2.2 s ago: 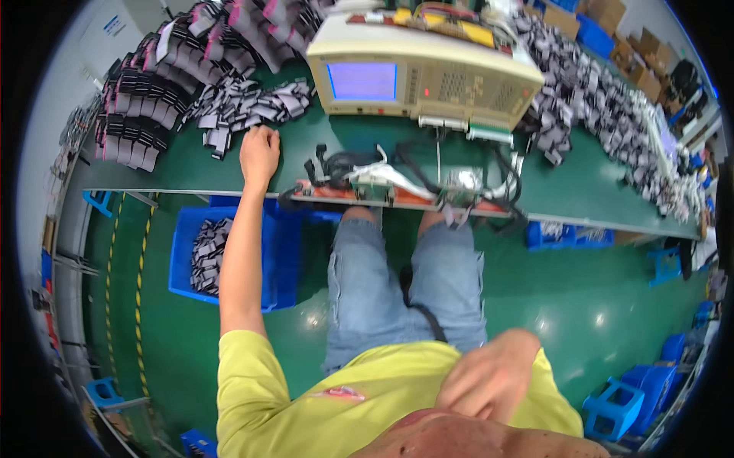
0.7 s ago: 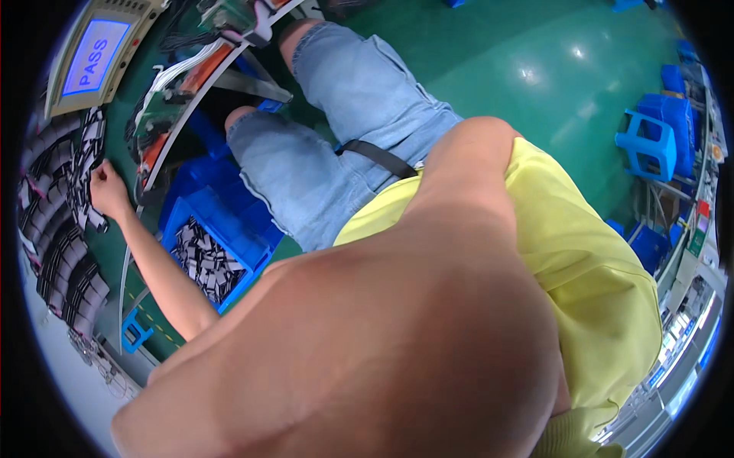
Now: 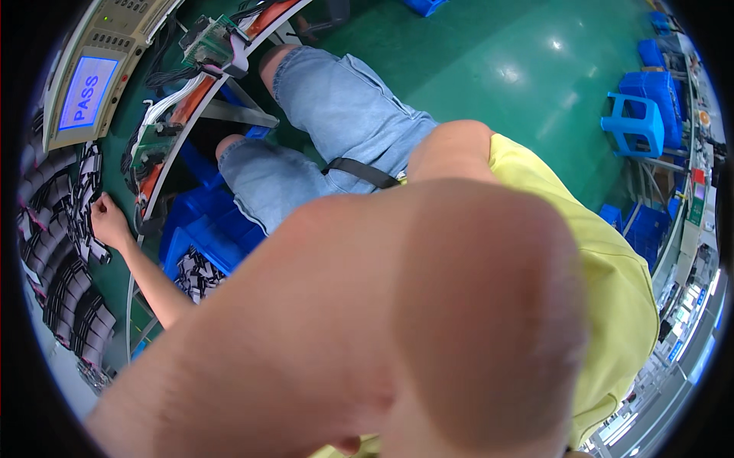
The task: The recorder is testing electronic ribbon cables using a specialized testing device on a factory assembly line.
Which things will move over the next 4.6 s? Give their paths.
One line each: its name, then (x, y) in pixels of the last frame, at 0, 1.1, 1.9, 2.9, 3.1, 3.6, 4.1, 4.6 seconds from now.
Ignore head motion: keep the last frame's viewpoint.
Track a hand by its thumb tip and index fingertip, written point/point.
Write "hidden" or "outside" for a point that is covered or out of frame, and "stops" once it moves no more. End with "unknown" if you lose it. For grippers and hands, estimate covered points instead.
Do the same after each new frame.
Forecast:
short grey ribbon cable: (237, 55) (237, 55) (237, 55) (222, 76) (225, 91) hidden hidden hidden
bunch of short grey ribbon cables: (89, 167) (89, 167) (89, 167) (89, 167) (89, 167) (89, 167) (85, 185) (97, 202)
left hand: (103, 194)/(104, 199) (98, 208)/(100, 214) (101, 207)/(103, 213) (103, 207)/(106, 215) (103, 207)/(106, 214) (101, 201)/(103, 207) (79, 162)/(61, 163) (110, 172)/(100, 164)
right hand: (528, 342)/(522, 311) (479, 338)/(471, 266) outside (233, 90)/(243, 70) (242, 120)/(257, 102) unknown

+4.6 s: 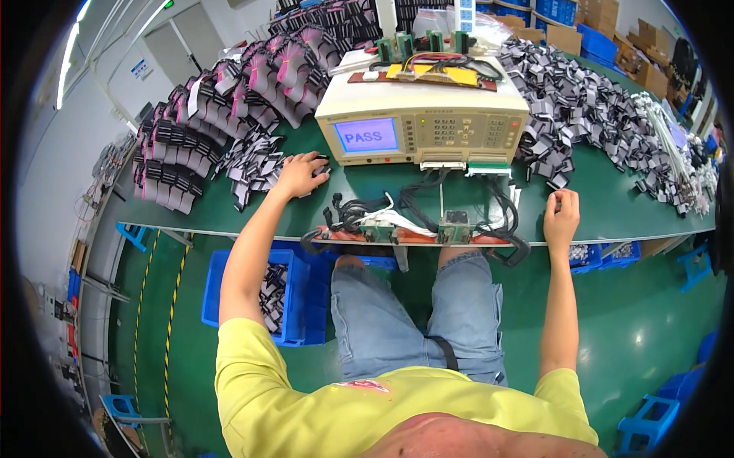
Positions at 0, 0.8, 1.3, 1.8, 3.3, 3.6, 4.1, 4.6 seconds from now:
bunch of short grey ribbon cables: (299, 174) (292, 193) stops
short grey ribbon cable: hidden (261, 168) (430, 264) (443, 281) (442, 265) (444, 249) stops
left hand: (326, 177)/(325, 162) (265, 167)/(262, 164) (401, 271)/(407, 267) (424, 296)/(416, 264) (421, 271)/(414, 262) (425, 260)/(422, 242) stops
right hand: (554, 196)/(555, 195) (556, 196)/(557, 196) (451, 276)/(451, 251) (450, 291)/(465, 286) (460, 271)/(467, 265) (466, 251)/(474, 240) stops

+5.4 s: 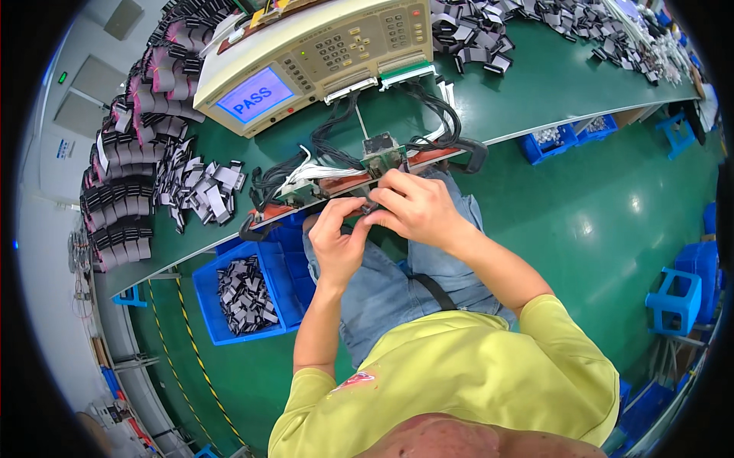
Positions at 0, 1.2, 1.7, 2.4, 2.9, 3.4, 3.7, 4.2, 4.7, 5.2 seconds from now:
short grey ribbon cable: (370, 206) (368, 183) (384, 180) (386, 179) (385, 175) (383, 296) (482, 117) (470, 62) hidden hidden
short grey ribbon cable: hidden hidden hidden (211, 199) (242, 159) (245, 166) (242, 163) (223, 176) (407, 228) (401, 237)
left hand: (373, 213)/(363, 199) (371, 182)/(365, 176) (235, 197)/(225, 201) (227, 204)/(217, 208) (257, 171)/(249, 173) (256, 178)/(246, 177) (253, 175)/(245, 177) (238, 187)/(232, 184) (393, 239)/(394, 220) (411, 253)/(405, 224)
right hand: (373, 214)/(379, 195) (372, 174)/(388, 179) (385, 185)/(396, 175) (387, 185)/(391, 174) (386, 191)/(402, 186) (390, 254)/(404, 258) (480, 127)/(501, 139) (470, 71)/(466, 55) (420, 227)/(415, 212) (417, 236)/(413, 228)

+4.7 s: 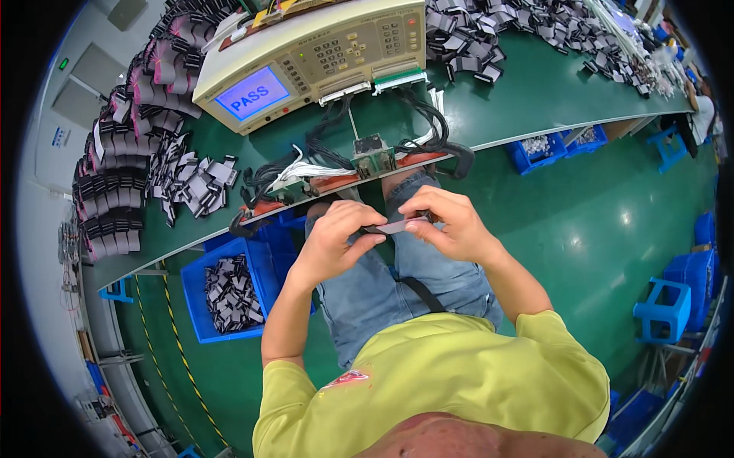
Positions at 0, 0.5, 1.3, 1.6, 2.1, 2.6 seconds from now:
short grey ribbon cable: (393, 227) (387, 235) (391, 234) (383, 200) (369, 184) (367, 181)
left hand: (379, 238)/(381, 219) (397, 252)/(391, 224) (375, 246)/(369, 223) (363, 213)/(348, 207) (351, 196)/(342, 182) (352, 193)/(342, 180)
right hand: (406, 227)/(401, 212) (403, 235)/(399, 227) (414, 227)/(412, 215) (400, 205)/(410, 197) (391, 176)/(401, 164) (389, 170)/(400, 164)

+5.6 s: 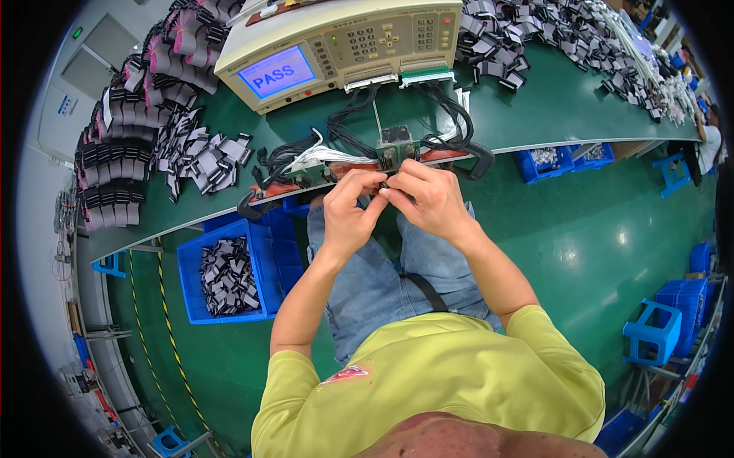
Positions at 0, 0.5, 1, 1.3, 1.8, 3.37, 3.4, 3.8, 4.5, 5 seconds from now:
short grey ribbon cable: (383, 185) (383, 185) (383, 186) (383, 186) (387, 191) (390, 166) (389, 170) (398, 169) stops
left hand: (386, 192)/(382, 176) (386, 192)/(381, 175) (386, 193)/(382, 176) (386, 193)/(381, 175) (388, 199)/(381, 190) (382, 177)/(375, 172) (361, 176)/(354, 173) (223, 163)/(216, 152) (239, 140)/(241, 136) (292, 233)/(290, 246)

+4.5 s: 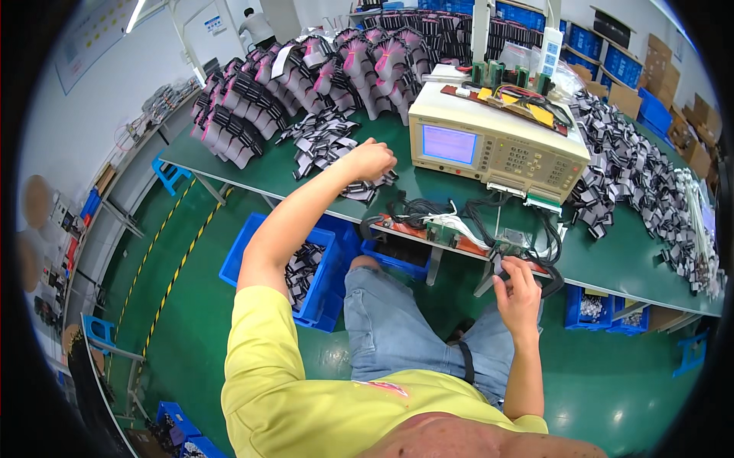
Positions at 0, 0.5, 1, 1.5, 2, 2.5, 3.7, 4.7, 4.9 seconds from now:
short grey ribbon cable: (498, 266) (496, 266) (492, 251) (566, 255) hidden hidden hidden hidden hidden
short grey ribbon cable: hidden (398, 260) (388, 332) (439, 326) (488, 298) (493, 287) (490, 269) stops
left hand: (381, 172)/(384, 170) (393, 267)/(384, 275) (391, 334)/(391, 307) (441, 328)/(448, 297) (477, 303)/(468, 284) (472, 295)/(480, 275) unknown
right hand: (498, 280)/(506, 265) (491, 272)/(503, 269) (478, 272)/(486, 274) (568, 261)/(577, 266) (516, 293)/(522, 272) (508, 294)/(512, 280) (503, 276)/(516, 271) stops

